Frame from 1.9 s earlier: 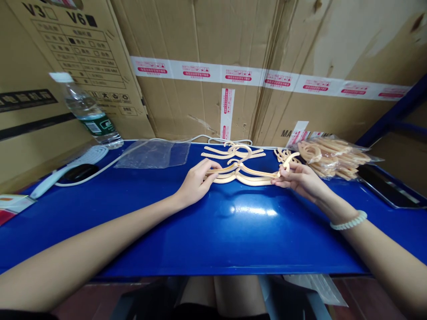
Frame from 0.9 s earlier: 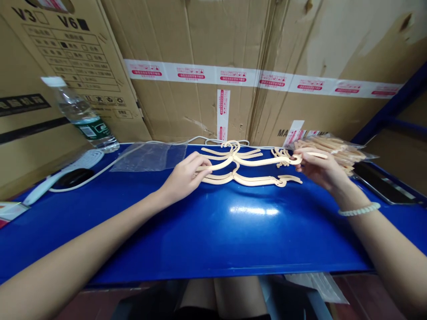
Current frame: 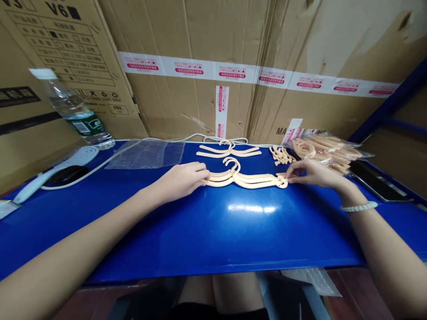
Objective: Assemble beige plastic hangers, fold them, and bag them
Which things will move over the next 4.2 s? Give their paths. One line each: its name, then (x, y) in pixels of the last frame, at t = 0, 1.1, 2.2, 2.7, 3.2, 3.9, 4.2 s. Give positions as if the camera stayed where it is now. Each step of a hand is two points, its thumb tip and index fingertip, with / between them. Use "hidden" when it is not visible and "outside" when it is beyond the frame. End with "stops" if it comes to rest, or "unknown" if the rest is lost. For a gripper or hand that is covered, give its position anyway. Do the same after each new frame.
left hand: (205, 179)/(205, 182) (208, 183)/(208, 178) (204, 178)/(208, 179) (205, 181)/(211, 181) (196, 162)/(203, 165) (199, 165)/(202, 164) (198, 166)/(202, 163)
right hand: (285, 182)/(287, 181) (286, 170)/(287, 173) (283, 185)/(278, 174) (283, 182)/(279, 172) (290, 154)/(294, 161) (293, 152)/(293, 159) (293, 152)/(295, 158)

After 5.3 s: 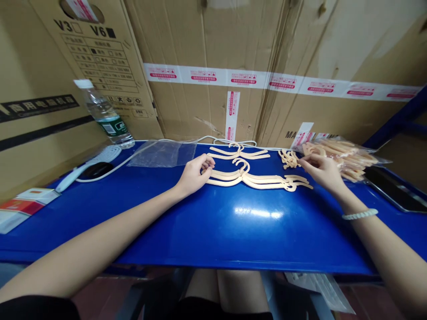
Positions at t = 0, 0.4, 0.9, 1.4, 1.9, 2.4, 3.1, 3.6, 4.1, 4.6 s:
beige plastic hanger: (239, 154) (239, 154) (240, 155) (244, 145) (244, 158) (241, 167) (241, 171) (242, 168) (240, 157) (243, 170)
small beige plastic hook piece: hidden hidden hidden (303, 146) (293, 147) (298, 165) (293, 165) (294, 164) (300, 160) (309, 162)
left hand: (210, 168)/(214, 166) (211, 162)/(217, 158) (223, 159)/(224, 155) (224, 148)/(225, 147) (223, 171)/(227, 170) (219, 173)/(222, 173) (220, 173)/(222, 174) (221, 174)/(224, 175) (223, 175)/(226, 172) (216, 175)/(219, 179)
right hand: (298, 161)/(299, 165) (295, 161)/(288, 161) (285, 164)/(282, 168) (307, 142)/(303, 140) (292, 159)/(294, 157) (281, 169)/(282, 171) (280, 174)/(283, 175) (279, 172)/(285, 175) (282, 168)/(284, 168) (304, 162)/(302, 160)

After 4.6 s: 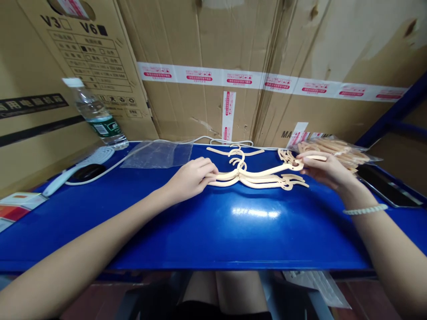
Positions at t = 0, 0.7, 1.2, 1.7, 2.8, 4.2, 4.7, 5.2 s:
small beige plastic hook piece: (304, 161) (291, 176) (288, 172) stops
left hand: (213, 175)/(216, 178) (215, 184)/(215, 187) (213, 180)/(214, 181) (216, 180)/(217, 182) (223, 194)/(219, 198) (227, 197)/(227, 198) stops
right hand: (300, 161)/(298, 159) (289, 188)/(293, 186) (288, 182)/(290, 181) (292, 165)/(293, 167) (298, 160)/(298, 163) unknown

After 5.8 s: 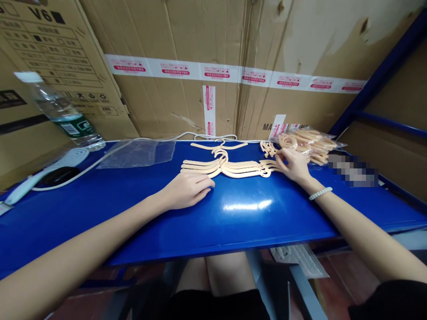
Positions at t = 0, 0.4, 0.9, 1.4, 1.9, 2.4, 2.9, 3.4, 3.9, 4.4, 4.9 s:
beige plastic hanger: (220, 145) (220, 145) (220, 145) (220, 145) (221, 145) (223, 139) (218, 136) (224, 149) (218, 148) (216, 151) (217, 155)
small beige plastic hook piece: hidden hidden hidden hidden hidden (278, 135) (273, 135) (270, 143) (272, 142) (267, 144) (263, 147)
left hand: (209, 188)/(211, 188) (209, 188)/(211, 189) (209, 186)/(210, 188) (194, 158)/(199, 154) (204, 149)/(207, 145) (204, 140)/(204, 139) (197, 144)/(198, 144) (201, 166)/(204, 166) stops
right hand: (276, 156)/(276, 159) (277, 157)/(277, 160) (277, 157)/(276, 160) (268, 149)/(263, 149) (266, 151)/(262, 155) (270, 137)/(269, 138) (274, 128)/(277, 131) (264, 143)/(260, 136) (261, 142)/(260, 139) (258, 153)/(260, 155) (255, 157)/(258, 158)

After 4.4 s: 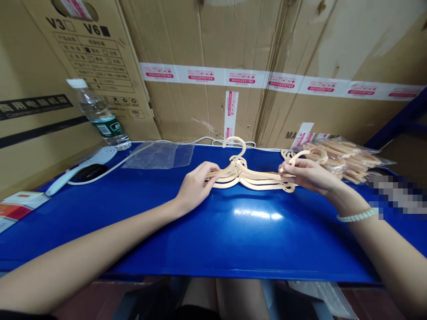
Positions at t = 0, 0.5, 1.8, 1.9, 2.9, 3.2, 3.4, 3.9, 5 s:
beige plastic hanger: (237, 162) (238, 166) (240, 165) (240, 172) (239, 164) (238, 161) stops
small beige plastic hook piece: (294, 158) (289, 160) (304, 155) (306, 164) (293, 172) (291, 170) (291, 169) stops
left hand: (216, 175)/(219, 173) (217, 176)/(220, 174) (217, 176)/(219, 177) (216, 181)/(216, 182) (212, 177)/(213, 182) (210, 178)/(214, 179) (211, 179)/(216, 178) (214, 181)/(219, 179) (227, 203)/(231, 204)
right hand: (284, 167)/(285, 169) (280, 171)/(283, 172) (308, 150)/(305, 150) (308, 159)/(305, 160) (295, 186)/(299, 184) (294, 183)/(298, 181) (294, 180)/(298, 179) (307, 163)/(306, 165) (295, 167)/(286, 166)

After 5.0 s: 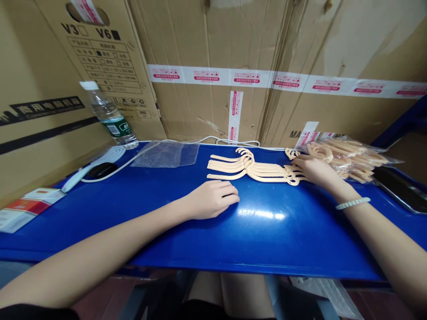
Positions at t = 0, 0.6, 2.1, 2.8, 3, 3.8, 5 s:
small beige plastic hook piece: hidden hidden hidden hidden (304, 153) (212, 165) (199, 158)
left hand: (233, 201)/(237, 202) (233, 201)/(237, 202) (233, 202)/(237, 202) (233, 201)/(237, 202) (235, 201)/(239, 202) (230, 170)/(227, 177) (220, 165)/(215, 165)

